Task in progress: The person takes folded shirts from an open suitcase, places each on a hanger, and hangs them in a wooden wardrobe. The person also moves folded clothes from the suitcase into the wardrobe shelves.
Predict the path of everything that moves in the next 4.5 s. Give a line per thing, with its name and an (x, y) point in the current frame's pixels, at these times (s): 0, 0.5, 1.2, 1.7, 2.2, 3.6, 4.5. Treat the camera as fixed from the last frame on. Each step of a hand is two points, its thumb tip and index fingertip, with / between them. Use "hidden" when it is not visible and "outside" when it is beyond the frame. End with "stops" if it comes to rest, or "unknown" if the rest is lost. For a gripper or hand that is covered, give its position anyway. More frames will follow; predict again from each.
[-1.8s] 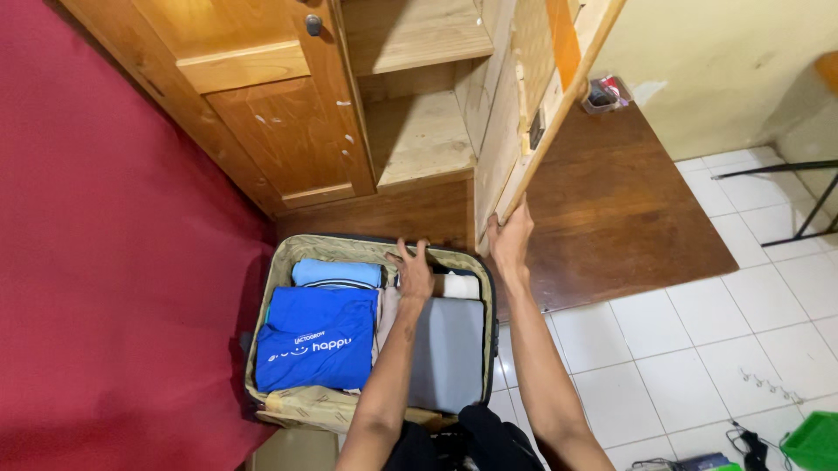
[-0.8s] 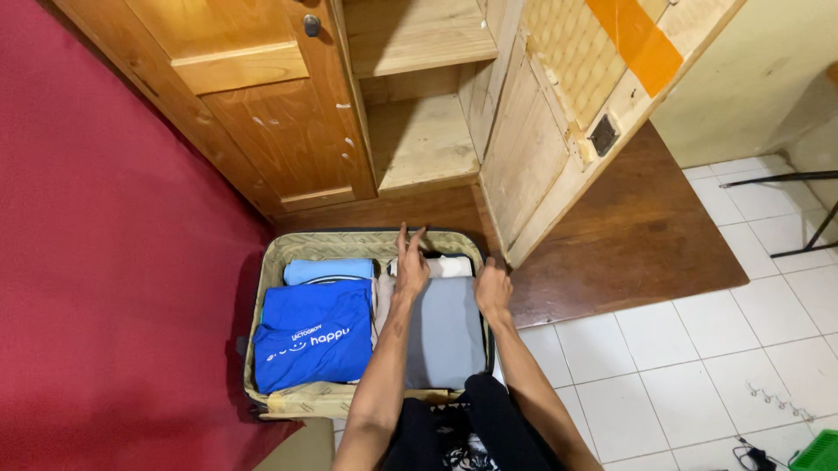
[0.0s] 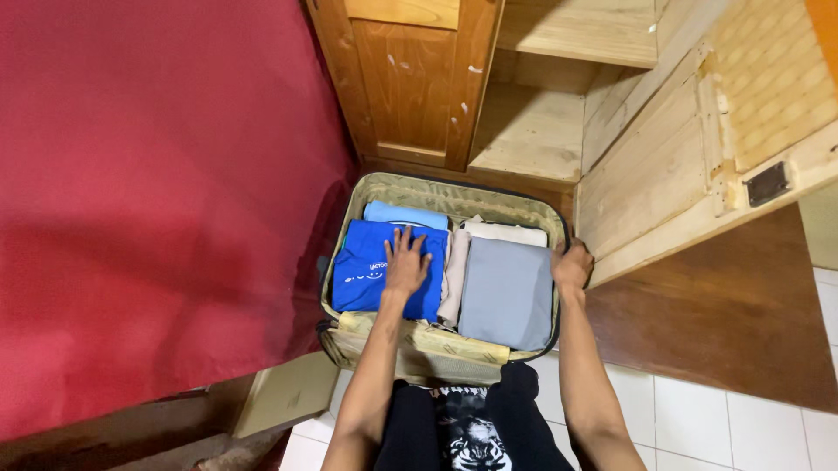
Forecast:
wooden wardrobe door with woven lining and orange tape: (714, 144) (714, 144) (729, 163) stops
folded light grey garment: (505, 292) (505, 292) (505, 292) (505, 292) (513, 296) (532, 217) (565, 46)
left hand: (430, 257)/(422, 235) (482, 265)/(460, 234) (495, 265)/(479, 241) (496, 285)/(501, 241) (498, 278)/(503, 250) (508, 207)/(504, 186) (537, 51)/(540, 20)
right hand: (560, 242)/(567, 244) (552, 262)/(555, 263) (572, 262)/(581, 256) (516, 301)/(543, 275) (503, 293)/(556, 258) (560, 222)/(556, 213) (575, 93)/(596, 57)

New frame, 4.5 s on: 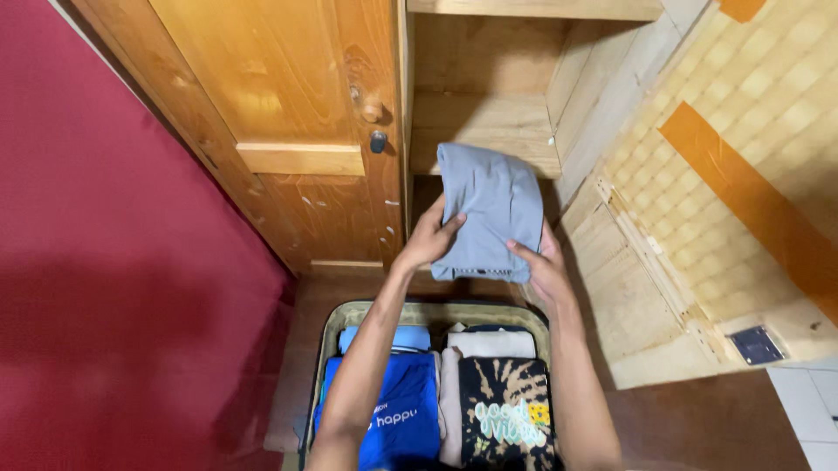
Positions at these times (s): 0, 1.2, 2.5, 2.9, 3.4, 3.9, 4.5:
folded light grey garment: (488, 213) (468, 204) stops
black tie-dye printed shirt: (507, 411) (507, 411) outside (472, 466) (475, 425) (484, 333) (484, 138)
left hand: (464, 215)/(462, 186) (459, 261)/(461, 234) (437, 440)/(440, 414) (459, 423)/(462, 413) (453, 380)/(462, 373) (455, 316)/(456, 292) (450, 159)/(437, 109)
right hand: (508, 246)/(521, 208) (477, 258)/(477, 235) (486, 456)/(485, 437) (496, 417)/(512, 391) (506, 418)/(502, 403) (510, 335)/(517, 306) (495, 142)/(500, 122)

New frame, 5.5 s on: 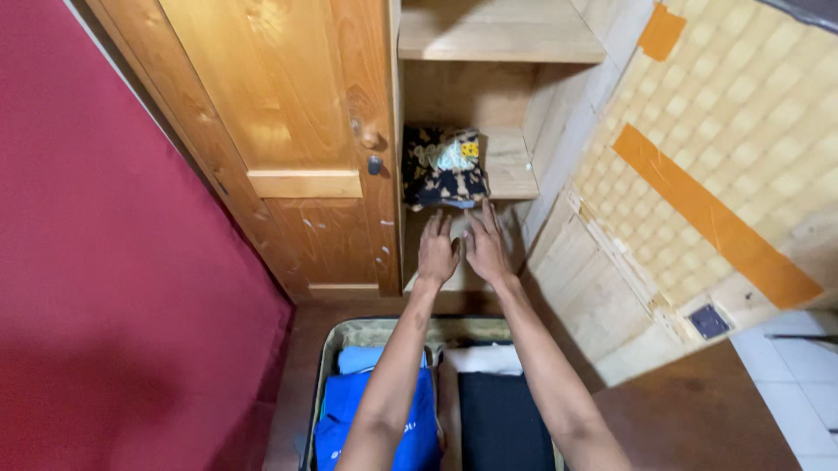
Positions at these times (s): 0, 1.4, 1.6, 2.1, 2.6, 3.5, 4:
folded black garment: (504, 421) outside outside outside (499, 453) (499, 196) (467, 119)
left hand: (459, 243)/(447, 214) (469, 433)/(442, 395) (471, 428)/(449, 401) (483, 433)/(477, 404) (471, 390)/(478, 371) (450, 198)/(432, 170) (463, 143)/(454, 116)
right hand: (468, 232)/(468, 210) (489, 440)/(518, 424) (489, 442)/(518, 426) (485, 449)/(477, 389) (517, 371)/(516, 362) (508, 192)/(510, 175) (477, 142)/(511, 104)

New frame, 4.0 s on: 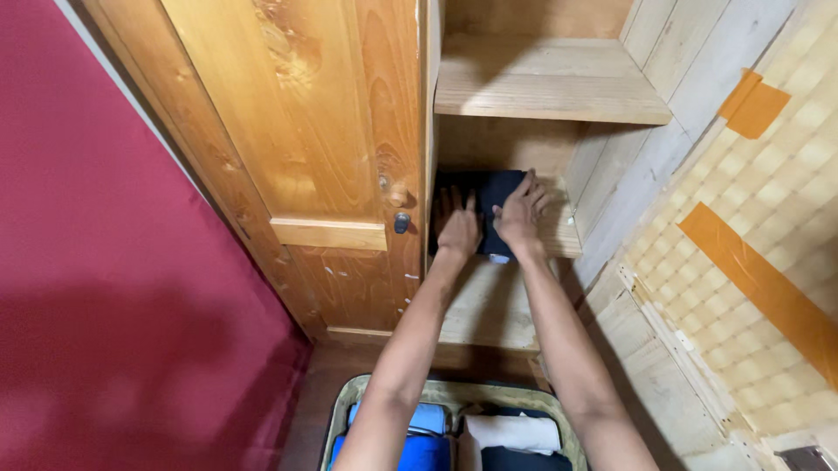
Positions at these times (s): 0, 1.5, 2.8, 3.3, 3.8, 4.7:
folded black garment: (484, 212) (429, 311) stops
folded charcoal garment: (524, 461) (524, 461) outside outside outside (488, 411)
left hand: (483, 213)/(474, 185) outside/(482, 464) outside outside/(493, 438) (459, 444)/(465, 407) (466, 376)/(460, 344)
right hand: (498, 211)/(534, 176) outside/(496, 469) outside outside outside/(500, 453) (524, 393)/(524, 356)

